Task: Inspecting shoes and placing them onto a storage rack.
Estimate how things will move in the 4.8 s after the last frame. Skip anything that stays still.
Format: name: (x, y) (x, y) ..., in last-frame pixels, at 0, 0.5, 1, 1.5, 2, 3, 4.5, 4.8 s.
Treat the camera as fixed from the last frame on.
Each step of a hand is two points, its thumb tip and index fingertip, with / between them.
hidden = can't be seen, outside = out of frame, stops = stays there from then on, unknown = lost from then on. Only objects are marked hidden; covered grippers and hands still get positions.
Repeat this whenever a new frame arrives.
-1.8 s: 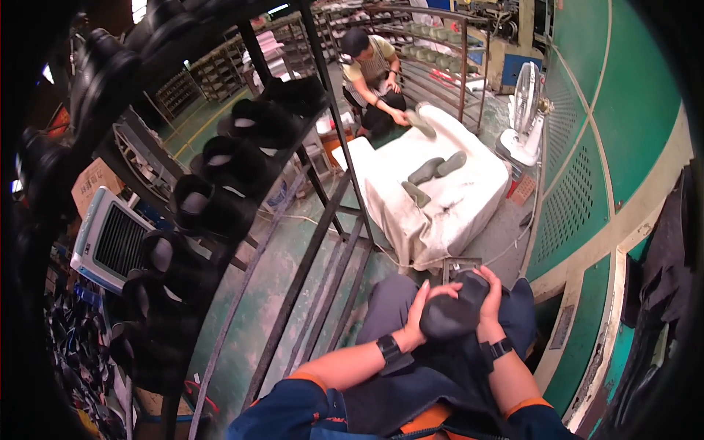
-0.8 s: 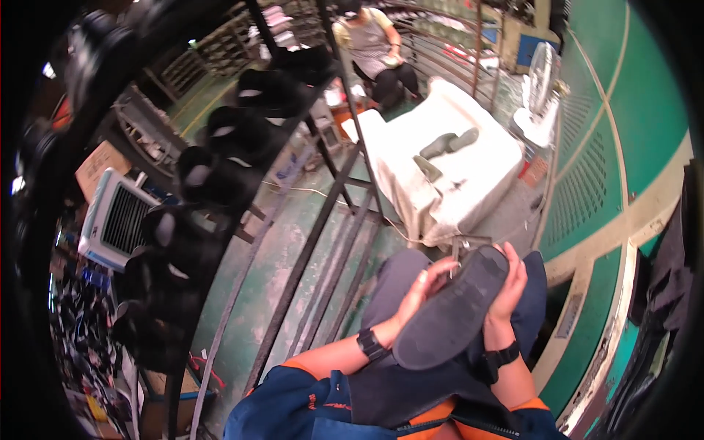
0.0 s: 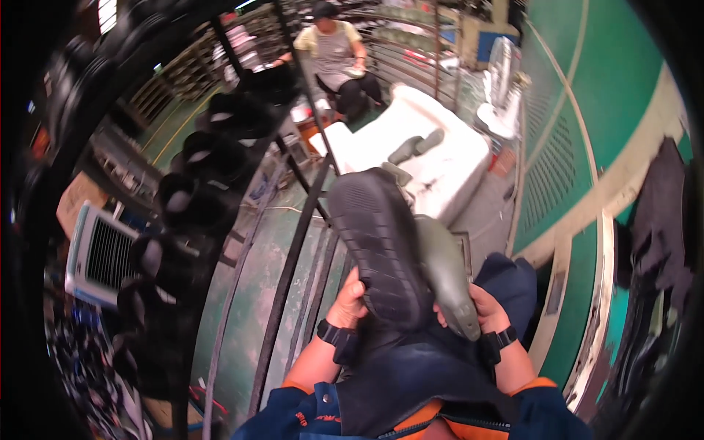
black leather shoe: (380, 247) (349, 256) (360, 264) (450, 256) (221, 280) hidden hidden hidden
black leather shoe: hidden hidden hidden hidden hidden hidden (476, 318) (447, 329)
green shoe last: (445, 275) (419, 280) (419, 149) stops
green shoe last: hidden hidden hidden hidden hidden hidden (478, 272) (443, 298)
left hand: (361, 287)/(385, 253) (338, 277)/(356, 260) (353, 289)/(356, 257) (441, 310)/(433, 243) (266, 392)/(218, 375) (374, 301)/(376, 291) (474, 309)/(479, 285) (436, 309)/(431, 307)
right hand: (468, 284)/(438, 291) (433, 265)/(418, 282) (421, 258)/(407, 264) (465, 246)/(439, 242) (394, 251)/(378, 191) (539, 216)/(530, 211) (557, 269)/(541, 262) (490, 280)/(475, 281)

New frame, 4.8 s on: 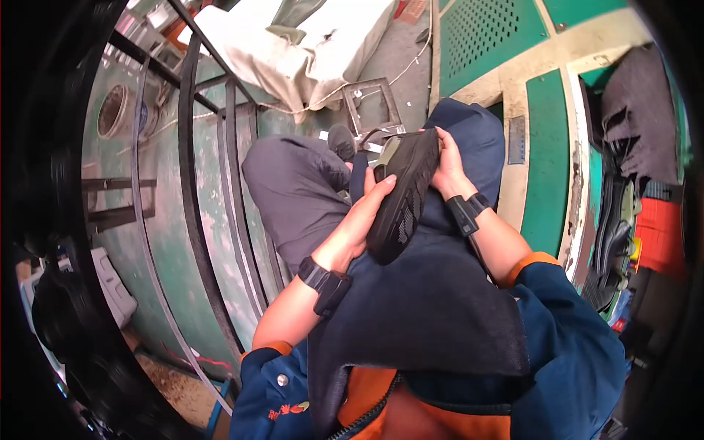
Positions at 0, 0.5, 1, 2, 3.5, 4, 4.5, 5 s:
black leather shoe: (403, 195) (390, 185) (380, 178) (374, 193) (410, 161) (216, 189) (258, 212) (325, 131)
green shoe last: (386, 157) (373, 154) hidden hidden hidden (359, 139) (267, 8) (267, 8)
left hand: (389, 176)/(374, 172) (366, 162)/(364, 158) (372, 121)/(366, 121) (388, 106)/(401, 113) (397, 180)/(411, 147) (242, 275)/(234, 199) (274, 291)/(245, 215) (388, 236)/(324, 128)
right hand: (437, 128)/(418, 130) (424, 116)/(411, 118) (395, 104)/(383, 111) (382, 119)/(373, 124) (405, 90)/(390, 92) (428, 144)/(381, 163) (328, 53)/(309, 66) (352, 110)/(331, 85)

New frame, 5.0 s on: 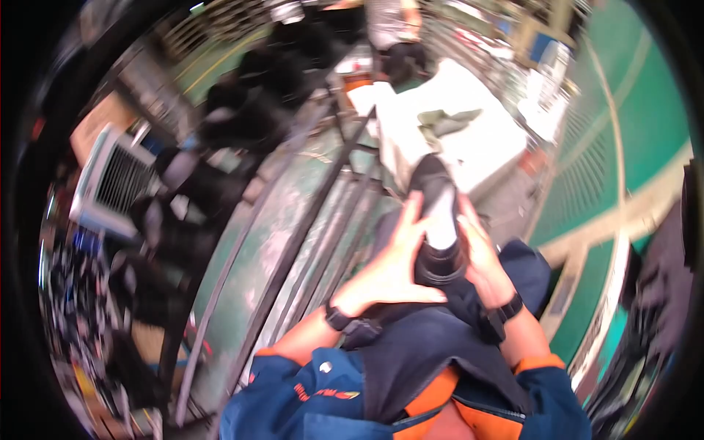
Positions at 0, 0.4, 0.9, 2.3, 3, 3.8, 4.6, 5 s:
black leather shoe: (437, 220) (344, 170) (139, 331) hidden hidden hidden hidden hidden
black leather shoe: hidden hidden hidden hidden outside (544, 305) (458, 287) (451, 281)
green shoe last: hidden hidden hidden hidden hidden (565, 259) (465, 248) (456, 248)
left hand: (441, 295)/(440, 215) (394, 302)/(349, 296) (156, 338)/(135, 338) (369, 245)/(365, 219) (456, 245)/(465, 240) (529, 305)/(541, 278) (456, 276)/(443, 261) (455, 265)/(443, 256)
right hand: (457, 217)/(451, 197) (448, 245)/(409, 140) (364, 270)/(346, 259) (536, 235)/(529, 224) unknown

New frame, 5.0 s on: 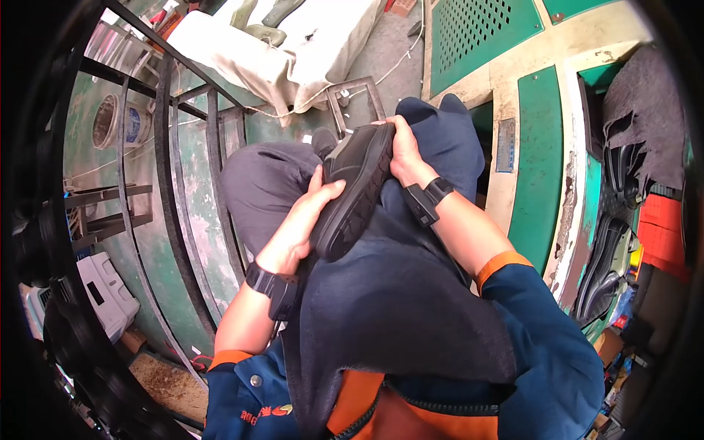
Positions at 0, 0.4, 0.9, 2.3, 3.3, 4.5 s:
black leather shoe: (354, 189) (341, 199) (345, 216) (341, 183) (332, 219) (199, 260)
green shoe last: (339, 148) hidden hidden hidden hidden outside
left hand: (342, 183)/(328, 167) (334, 110)/(329, 106) (354, 121)/(362, 133) (293, 181)/(353, 188) (320, 282)/(333, 194) (244, 289)/(220, 225)
right hand: (390, 117)/(373, 124) (353, 123)/(345, 135) (353, 133)/(342, 141) (379, 89)/(363, 89) (391, 89)/(360, 84) (279, 101)/(262, 117)

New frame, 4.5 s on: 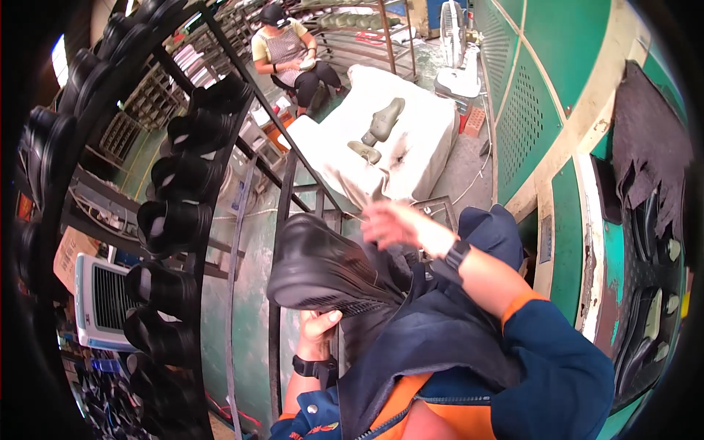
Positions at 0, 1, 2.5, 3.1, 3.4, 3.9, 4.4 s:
black leather shoe: (328, 269) (251, 251) (264, 167) stops
black leather shoe: hidden hidden hidden hidden hidden (660, 341) (663, 327)
left hand: (335, 315)/(329, 275) (344, 303)/(304, 308) (284, 170)/(273, 155) (329, 274)/(331, 261) (357, 244)/(362, 232) (413, 245)/(418, 234) (480, 276)/(497, 255)
right hand: (380, 206)/(366, 216) (359, 212)/(338, 210) (424, 260)/(421, 252) (435, 241)/(432, 238) (439, 237)/(439, 230) (659, 327)/(669, 321) unknown

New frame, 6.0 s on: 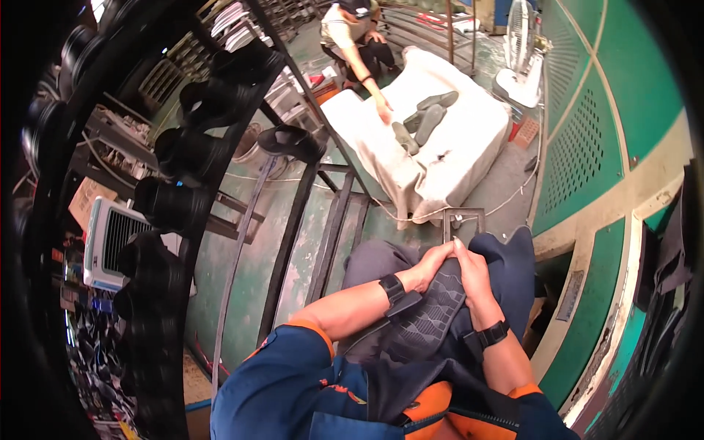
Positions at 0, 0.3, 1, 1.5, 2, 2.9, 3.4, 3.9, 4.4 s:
black leather shoe: (427, 313) (430, 315) (473, 270) (464, 281) (453, 300) (444, 316) (322, 257) (343, 276) (306, 261)
green shoe last: hidden hidden hidden hidden hidden (502, 291) (422, 149) (393, 139) (393, 139)
left hand: (458, 242)/(467, 254) (459, 249)/(470, 256) (439, 268)/(463, 251) (423, 270)/(454, 267) (420, 285)/(436, 262) (391, 365)/(424, 319) (308, 343)/(322, 288) (328, 323)/(291, 272) (338, 290)/(331, 283)
right hand: (458, 244)/(445, 255) (460, 249)/(448, 254) (517, 217)/(491, 215) (510, 222)/(487, 219) (516, 227)/(491, 214) (510, 231)/(497, 235) (472, 186)/(443, 174) (385, 239)/(349, 262) (374, 277)/(363, 270)

